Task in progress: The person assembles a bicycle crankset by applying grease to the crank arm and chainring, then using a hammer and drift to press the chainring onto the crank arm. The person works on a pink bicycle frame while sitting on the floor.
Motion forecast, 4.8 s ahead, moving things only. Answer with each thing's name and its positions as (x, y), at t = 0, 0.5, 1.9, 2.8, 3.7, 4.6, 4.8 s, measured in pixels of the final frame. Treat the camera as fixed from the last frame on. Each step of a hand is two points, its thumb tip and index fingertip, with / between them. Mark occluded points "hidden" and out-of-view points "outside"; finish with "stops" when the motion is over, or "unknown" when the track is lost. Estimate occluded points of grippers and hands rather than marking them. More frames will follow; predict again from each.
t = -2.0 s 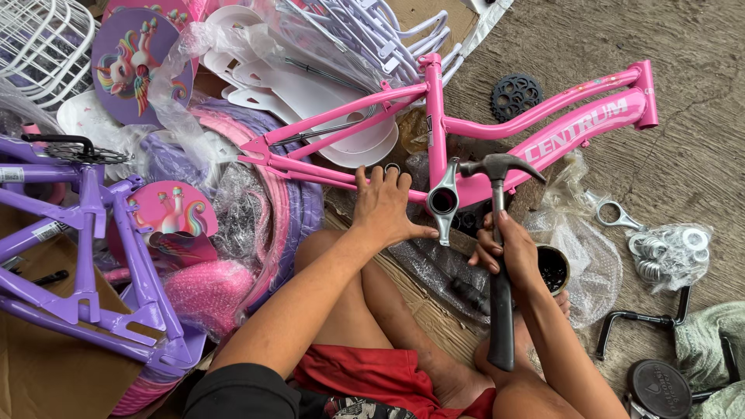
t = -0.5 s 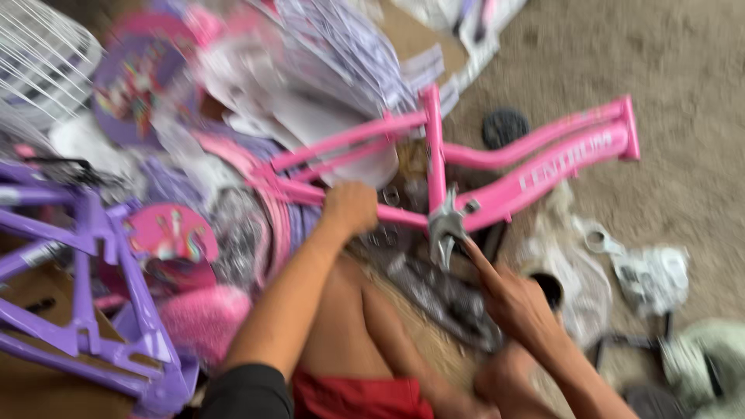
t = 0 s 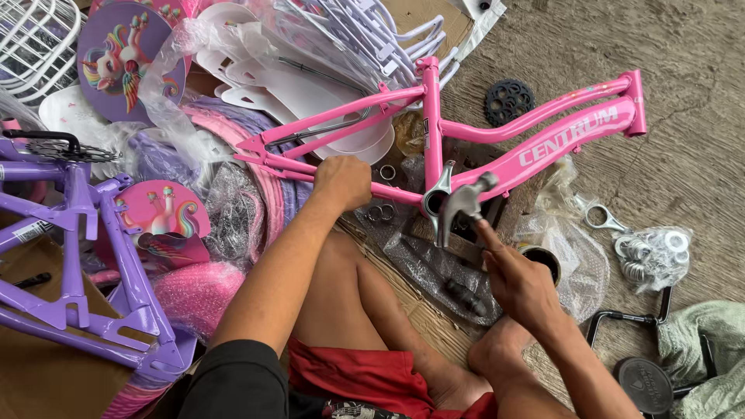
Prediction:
pink bicycle frame: (433, 134) (434, 136) (432, 134) (427, 138) (460, 195) (515, 293) (514, 295)
claw hammer: (480, 227) (466, 220) (568, 394) (560, 388) (564, 387) hidden hidden
left hand: (361, 189)/(355, 186) (361, 189)/(358, 186) (436, 202)/(427, 173) (381, 119)/(364, 85) (423, 257)/(418, 212) (499, 395)/(511, 371) (498, 399)/(511, 375)
right hand: (487, 258)/(482, 222) (499, 240)/(458, 217) (555, 361)/(551, 316) (545, 352)/(543, 316) (571, 295)/(572, 274) (586, 286)/(561, 264) (560, 250)/(531, 240)

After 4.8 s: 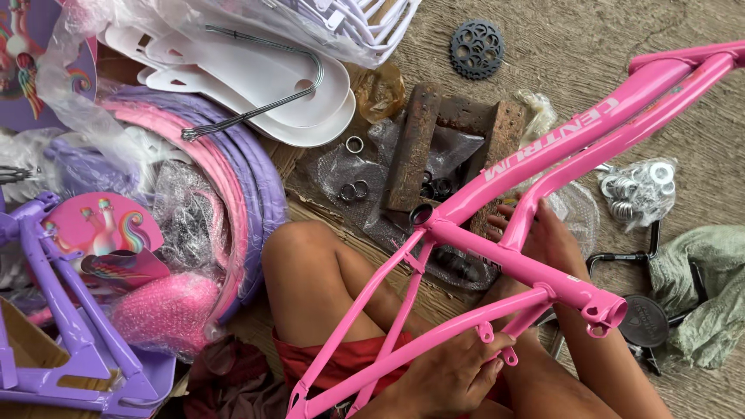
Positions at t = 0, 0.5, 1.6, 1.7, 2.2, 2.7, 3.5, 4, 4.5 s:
pink bicycle frame: (505, 256) (523, 281) (621, 323) (613, 323) (604, 329) (598, 326) (597, 334) (610, 313) (601, 290)
left hand: (502, 366)/(513, 342) (501, 388)/(513, 362) (503, 155)/(504, 122) (476, 125)/(492, 115) (493, 120)/(531, 170) (491, 160)/(503, 175) (486, 287)/(503, 205) (518, 338)/(540, 209) (554, 387)/(600, 298)
right hand: (547, 201)/(516, 194) (532, 220)/(515, 187) (718, 321)/(727, 200) (716, 323)/(729, 204) (708, 326)/(722, 212) (700, 322)/(708, 209) (717, 352)/(736, 217) outside (660, 298)/(675, 265)

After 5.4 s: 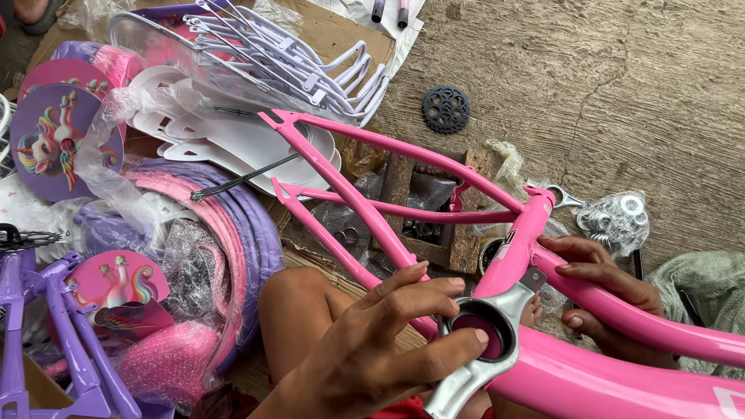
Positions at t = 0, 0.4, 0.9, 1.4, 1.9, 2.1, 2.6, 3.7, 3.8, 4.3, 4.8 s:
pink bicycle frame: (518, 256) (501, 256) (405, 301) (362, 309) (368, 305) (344, 278) (350, 278) (349, 275) (348, 276) (339, 273) (352, 268)
black one-piece crank arm: (638, 263) (638, 263) (638, 263) (638, 263) (638, 263) (638, 263) (638, 263) (638, 263) (638, 263) (633, 282) (658, 297)
left hand: (483, 405)/(480, 346) (461, 383)/(480, 392) (359, 310)/(333, 248) (315, 305)/(315, 290) (317, 317)/(319, 295) (298, 304)/(297, 289) (321, 300)/(314, 292) (320, 296)/(312, 292) (318, 289)/(314, 289) (310, 276)/(303, 287) (319, 293)/(285, 270)
right hand: (564, 319)/(560, 271) (559, 289)/(542, 246) (455, 305)/(431, 279) (388, 267)/(366, 257) (487, 243)/(485, 219) (523, 277)/(527, 254) (488, 313)/(506, 278) (515, 312)/(535, 279) (530, 307)/(550, 283) (561, 305)/(577, 300) (637, 353)/(629, 344)

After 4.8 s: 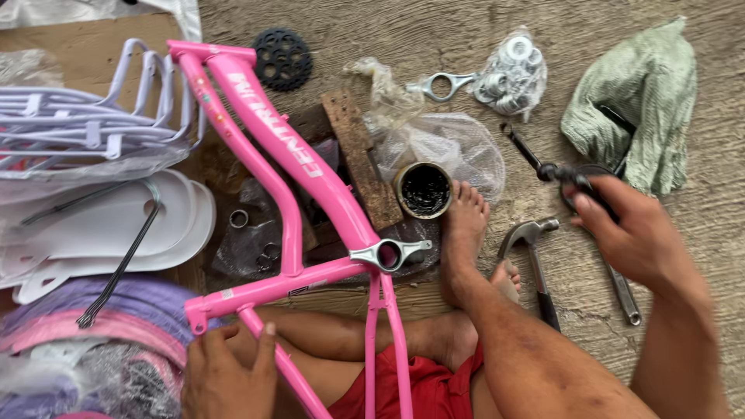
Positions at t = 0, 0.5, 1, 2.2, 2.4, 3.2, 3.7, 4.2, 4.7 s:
black one-piece crank arm: (559, 175) (467, 386) (337, 316) (259, 320) (263, 319) (260, 324) (265, 302) (344, 278) (350, 276)
black chainring: (281, 59) (281, 59) (281, 59) (327, 60) (328, 56) (350, 69) (370, 69) (435, 163) (433, 155)
left hand: (273, 329)/(228, 329) (473, 410)/(446, 339) (400, 317)/(404, 332) (349, 327)/(357, 330) (348, 330)/(356, 335) (344, 332)/(350, 333) (344, 332)/(343, 321) (426, 317)/(409, 271) (426, 313)/(422, 270)
right hand: (582, 202)/(573, 194) (569, 353)/(543, 345) (378, 140)/(365, 156) (318, 86)/(313, 75) (320, 98)/(307, 40) (339, 83)/(344, 21) (399, 48)/(393, 45) (468, 194)/(477, 177) (484, 165)/(495, 163)

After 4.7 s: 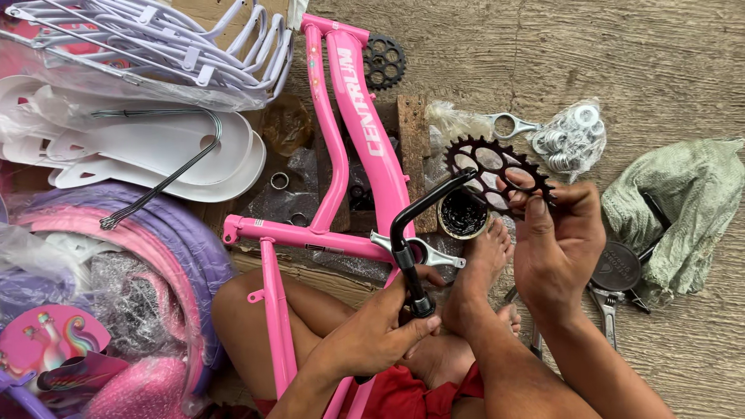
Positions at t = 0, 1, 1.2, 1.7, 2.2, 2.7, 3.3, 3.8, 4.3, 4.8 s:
black one-piece crank arm: (403, 254) (402, 248) (387, 242) (431, 264) (477, 270) (480, 282) stops
black chainring: (498, 177) (394, 273) (389, 271) (388, 265) (418, 254) (412, 274) (421, 268) stops
left hand: (435, 323)/(442, 282) (410, 293)/(404, 278) (411, 297)/(418, 281) (386, 281)/(392, 264) (393, 266)/(409, 240) (396, 256)/(389, 258) (406, 282)/(393, 279) (401, 270)/(388, 273) (410, 278)/(399, 254) (406, 276)/(397, 250)
right hand: (538, 203)/(548, 204) (441, 288)/(437, 283) (437, 291)/(436, 288) (434, 292)/(423, 228) (471, 278)/(455, 266) (457, 295)/(444, 283) (461, 277)/(452, 270) (457, 288)/(450, 275) stops

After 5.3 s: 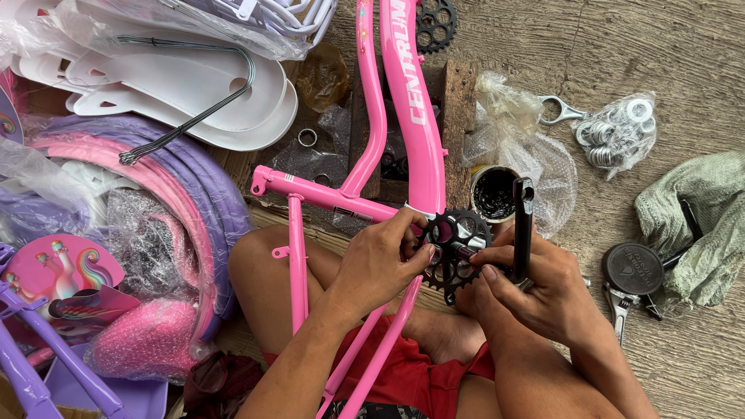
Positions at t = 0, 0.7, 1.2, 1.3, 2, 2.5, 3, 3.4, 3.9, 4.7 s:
pink bicycle frame: (349, 200) (349, 200) (349, 200) (349, 200) (349, 200) (349, 200) (349, 200) (349, 200) (357, 195) (274, 241)
black one-piece crank arm: (512, 264) (517, 266) (516, 265) (516, 265) (518, 264) (513, 267) (520, 265) (520, 267) (514, 263) (535, 298)
black chainring: (454, 250) (458, 249) (458, 249) (458, 249) (459, 248) (459, 247) (461, 246) (461, 247) (465, 248) (454, 281)
left hand: (431, 251)/(423, 226) (437, 246)/(427, 224) (437, 246)/(427, 224) (437, 246)/(427, 224) (438, 247)/(426, 225) (438, 246)/(425, 228) (439, 247)/(424, 227) (440, 247)/(425, 227) (400, 191)/(374, 157) (273, 206)/(247, 184)
right hand: (487, 272)/(481, 257) (490, 271)/(484, 256) (490, 271)/(483, 257) (490, 272)/(484, 256) (493, 269)/(488, 255) (488, 280)/(482, 260) (496, 270)/(491, 255) (495, 271)/(491, 256) (494, 273)/(492, 257) (523, 304)/(508, 294)

